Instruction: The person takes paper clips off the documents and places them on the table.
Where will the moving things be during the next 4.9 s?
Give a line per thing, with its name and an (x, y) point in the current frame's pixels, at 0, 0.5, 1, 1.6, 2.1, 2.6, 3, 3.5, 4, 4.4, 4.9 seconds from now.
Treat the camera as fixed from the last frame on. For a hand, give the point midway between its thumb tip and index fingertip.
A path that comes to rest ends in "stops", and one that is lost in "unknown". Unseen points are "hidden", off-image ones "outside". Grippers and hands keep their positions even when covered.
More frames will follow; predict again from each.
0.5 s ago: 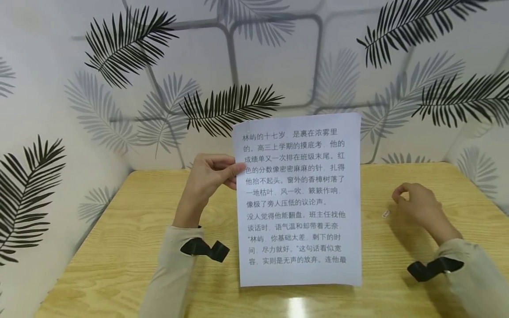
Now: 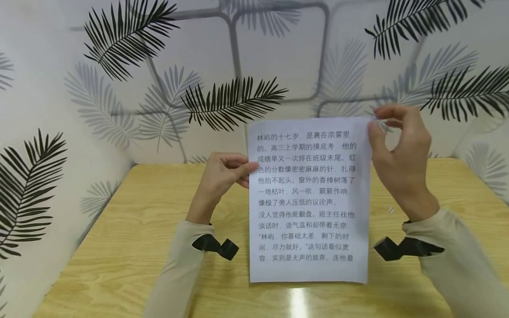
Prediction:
stack of white printed documents: (309, 201) (308, 197) (311, 199) (311, 199) (309, 203) (296, 196) (294, 191) (290, 187) (290, 185) (292, 186) (296, 187)
small metal paper clip: hidden hidden (266, 121) (261, 119) (261, 119) (280, 102) (351, 116) (417, 169) (405, 192) (398, 206) (394, 208)
left hand: (259, 166) (257, 163) (259, 164) (258, 164) (256, 165) (246, 161) (244, 159) (241, 157) (239, 156) unknown
right hand: (367, 121) (296, 121) (268, 123) (264, 122) (266, 122) (285, 106) (348, 119) (410, 169) (397, 189) (394, 198) (390, 202)

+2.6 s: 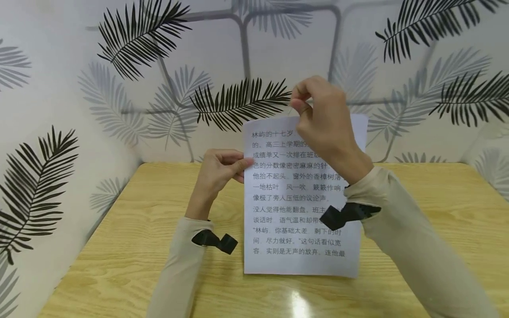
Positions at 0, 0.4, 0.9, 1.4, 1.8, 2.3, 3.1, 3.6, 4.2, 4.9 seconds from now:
stack of white printed documents: (303, 197) (302, 193) (298, 189) (297, 186) (300, 187) (303, 189) (306, 191) (308, 195) (312, 202) (310, 207)
small metal paper clip: (290, 104) (361, 119) (426, 173) (413, 197) (405, 211) (401, 213) hidden hidden hidden hidden
right hand: (295, 108) (358, 122) (419, 173) (404, 193) (401, 202) (397, 206) (355, 177) (351, 181) (350, 183) (345, 187)

